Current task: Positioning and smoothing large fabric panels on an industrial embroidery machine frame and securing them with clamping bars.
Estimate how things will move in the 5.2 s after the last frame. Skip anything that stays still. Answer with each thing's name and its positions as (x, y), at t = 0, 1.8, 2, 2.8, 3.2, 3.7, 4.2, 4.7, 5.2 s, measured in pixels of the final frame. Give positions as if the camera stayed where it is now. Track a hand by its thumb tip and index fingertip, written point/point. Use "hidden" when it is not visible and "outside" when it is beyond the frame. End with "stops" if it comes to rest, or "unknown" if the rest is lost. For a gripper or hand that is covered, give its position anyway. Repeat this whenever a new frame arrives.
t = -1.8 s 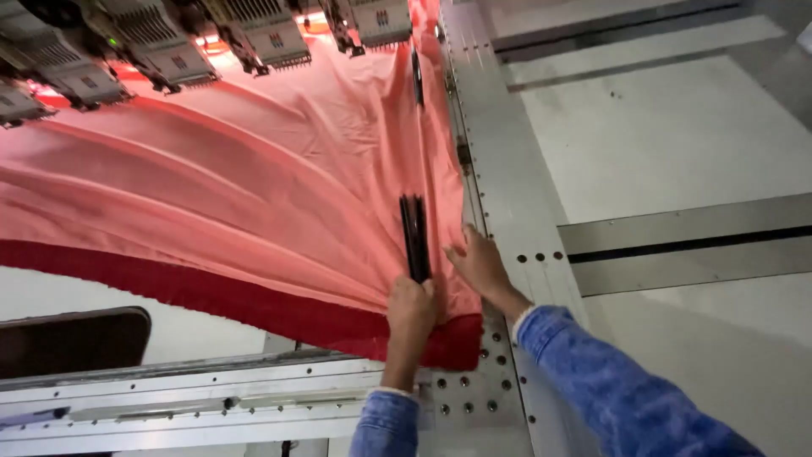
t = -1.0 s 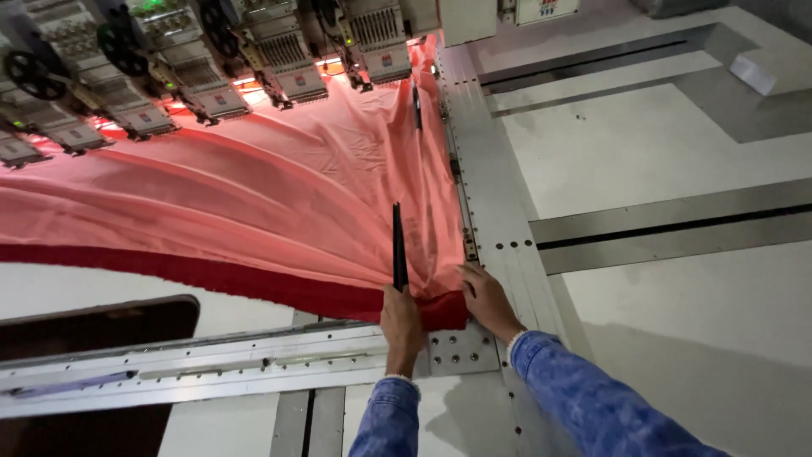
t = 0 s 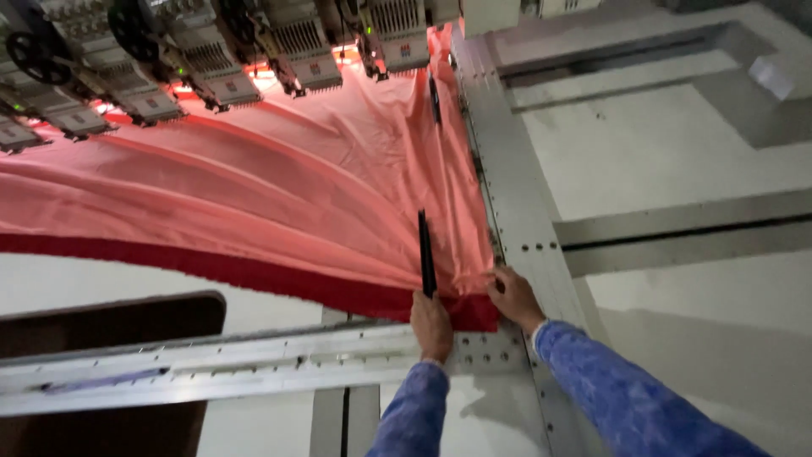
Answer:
pink fabric panel with dark red border: (292, 190) (264, 249) (277, 236) (291, 206) (290, 207) (295, 209) (302, 208) (292, 211) (245, 226)
bunch of black clamping bars: (426, 264) hidden hidden hidden hidden hidden hidden hidden (413, 323)
single shiny dark clamping bar: (435, 100) (435, 100) (435, 100) (435, 100) (435, 100) (435, 100) (437, 58) (392, 73) (390, 158)
left hand: (433, 293)/(430, 297) (451, 85)/(447, 83) (445, 77)/(441, 70) (447, 91)/(443, 82) (445, 89)/(445, 81) (440, 84)/(443, 80) (439, 81)/(450, 79) (408, 102)/(416, 94) (383, 188)/(380, 199)

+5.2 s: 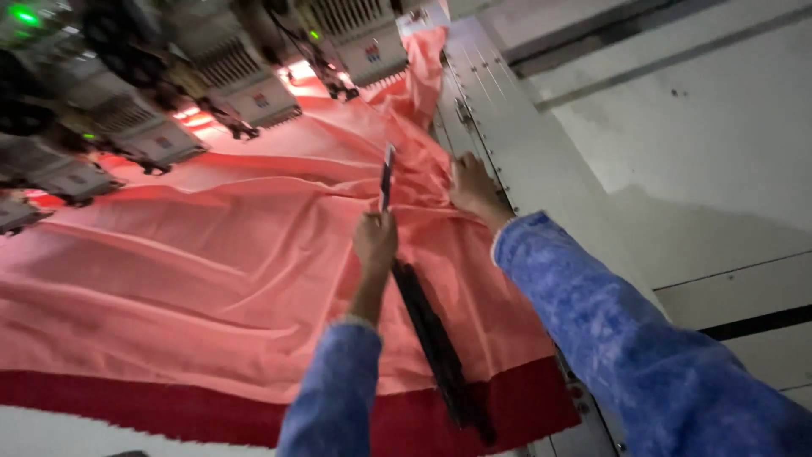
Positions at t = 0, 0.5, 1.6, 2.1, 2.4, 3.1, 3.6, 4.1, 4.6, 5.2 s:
pink fabric panel with dark red border: (254, 273) (280, 254) (304, 205) (314, 253) (314, 253) (314, 253) (314, 253) (314, 253) (290, 230) (349, 216)
bunch of black clamping bars: (440, 349) (449, 273) (660, 348) (573, 399) (610, 383) (638, 394) (664, 331) (708, 319) outside hidden
single shiny dark clamping bar: (386, 185) (443, 244) hidden hidden hidden hidden hidden hidden hidden hidden
left hand: (386, 212)/(385, 223) (490, 301)/(471, 305) (427, 298)/(425, 291) (567, 359)/(552, 357) (635, 397)/(615, 393) (669, 421)/(638, 390) (687, 347)/(637, 316) (639, 322)/(634, 298) (485, 254)/(488, 238) (454, 258)/(456, 255)
right hand: (448, 179)/(450, 165) (423, 281)/(463, 266) (637, 339)/(650, 353) (574, 429)/(571, 387) (607, 441)/(633, 396) (633, 406)/(624, 398) (660, 385)/(682, 364) (665, 359)/(691, 341) (498, 272)/(499, 242) (483, 256)/(484, 233)

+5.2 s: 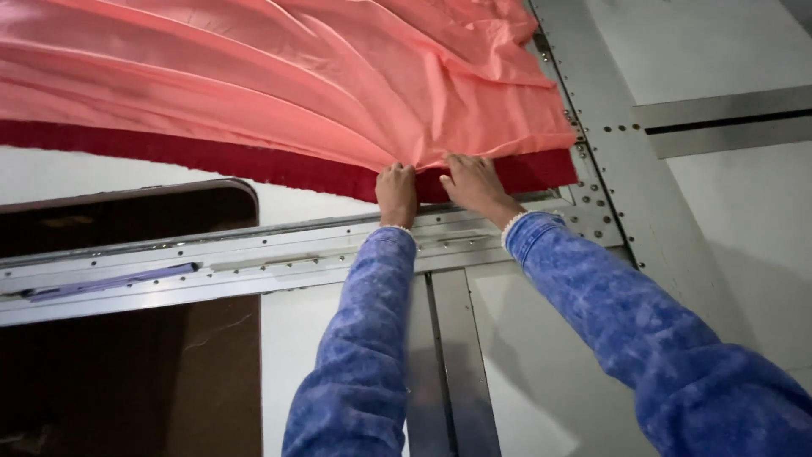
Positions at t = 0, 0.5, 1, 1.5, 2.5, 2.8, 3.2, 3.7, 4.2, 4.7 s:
pink fabric panel with dark red border: (343, 89) (275, 75) (291, 62) (290, 56) (298, 126) (269, 122) (270, 152) (261, 145) (285, 144) (297, 170)
left hand: (406, 178)/(408, 176) (388, 211)/(388, 196) (382, 183)/(383, 174) (429, 149)/(431, 133) (330, 228)/(334, 224) (353, 273)/(355, 260) (336, 267)/(327, 252) (293, 257)/(285, 229) (258, 268)/(255, 268) (272, 256)/(272, 248)
right hand: (438, 177)/(442, 157) (403, 190)/(405, 193) (445, 172)/(454, 175) (532, 130)/(534, 140) (400, 206)/(402, 175) (421, 227)/(422, 223) (432, 246)/(446, 247) (420, 230)/(424, 227) (534, 207)/(539, 211) (414, 199)/(412, 171)

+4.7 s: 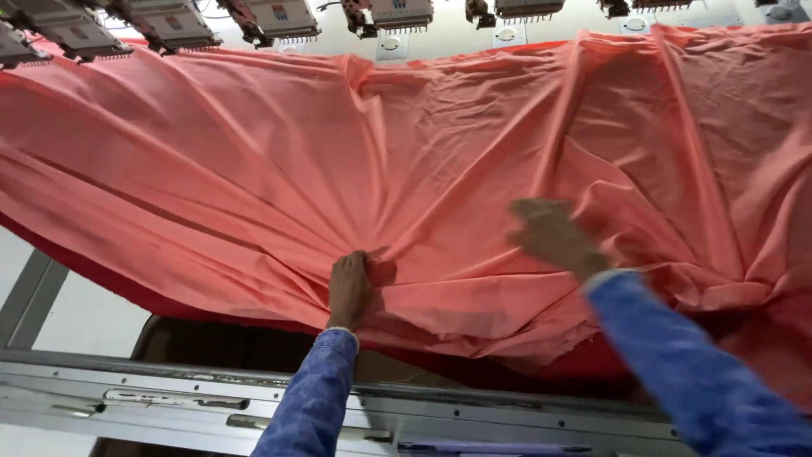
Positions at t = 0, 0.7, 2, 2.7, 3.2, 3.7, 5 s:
pink fabric panel with dark red border: (419, 203) (419, 176) (397, 152) (368, 124) (432, 88) (424, 104) (405, 136)
left hand: (365, 272)/(366, 264) (363, 225)/(368, 222) (378, 230)/(371, 218) (369, 204)/(362, 190) (402, 186)/(404, 178) (479, 190)/(461, 176) (409, 220)/(409, 200)
right hand: (517, 236)/(519, 206) (582, 230)/(569, 224) (391, 241)/(397, 219) (398, 184)/(403, 170) (501, 178)/(502, 166) (532, 195)/(570, 201) (453, 214)/(466, 189)

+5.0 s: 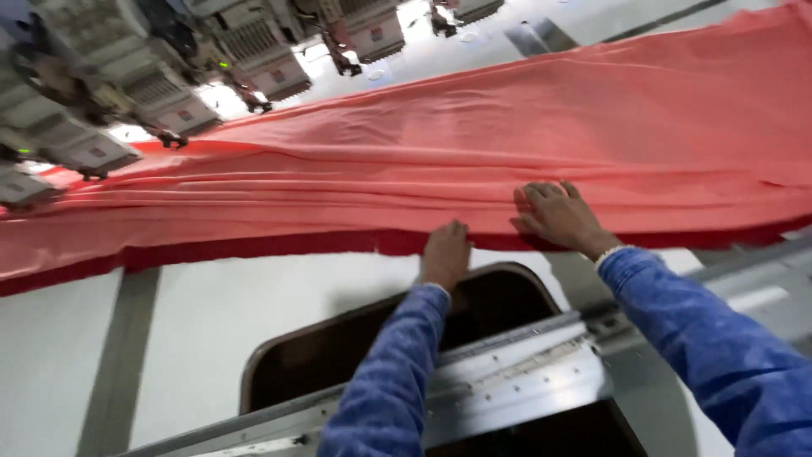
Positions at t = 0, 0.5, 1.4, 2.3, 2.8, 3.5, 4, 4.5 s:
pink fabric panel with dark red border: (444, 165) (413, 204) (378, 265) (389, 261) (379, 211) (423, 164) (397, 146) (429, 151)
left hand: (472, 242)/(463, 225) (407, 285)/(403, 273) (402, 333)/(400, 328) (365, 338)/(358, 344) (370, 279)/(361, 263) (390, 216)/(381, 202) (396, 217)/(391, 198) (439, 213)/(440, 199)
right hand: (522, 217)/(522, 191) (532, 287)/(526, 289) (466, 260)/(460, 237) (426, 332)/(412, 304) (423, 260)/(411, 246) (425, 219)/(429, 200) (475, 208)/(489, 187) (575, 208)/(585, 179)

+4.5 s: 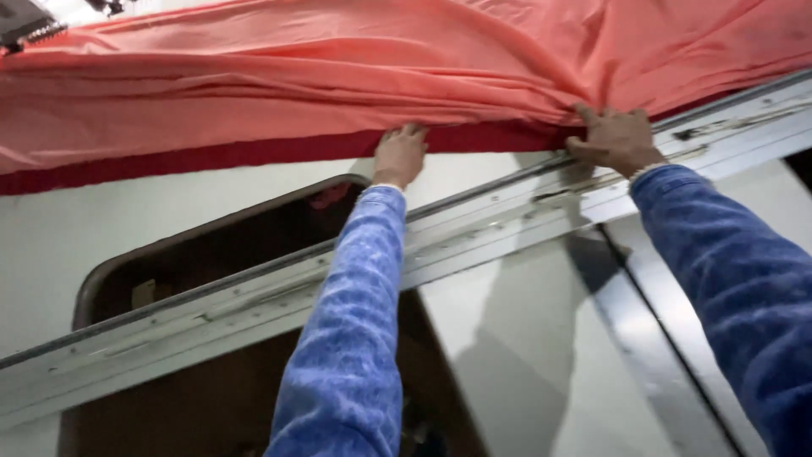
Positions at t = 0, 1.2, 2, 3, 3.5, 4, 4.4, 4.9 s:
pink fabric panel with dark red border: (419, 76) (338, 174) (327, 193) (342, 190) (336, 166) (390, 180) (383, 150) (344, 98)
left hand: (428, 147)/(428, 132) (376, 228)/(376, 215) (299, 262)/(295, 230) (280, 270)/(279, 268) (329, 266)/(313, 253) (324, 225)/(317, 207) (396, 186)/(392, 175) (442, 177)/(444, 168)
right hand: (569, 137)/(579, 108) (439, 197)/(432, 191) (417, 209)/(415, 202) (447, 221)/(451, 220) (363, 260)/(356, 238) (356, 220)/(364, 189) (445, 165)/(440, 144) (496, 158)/(491, 141)

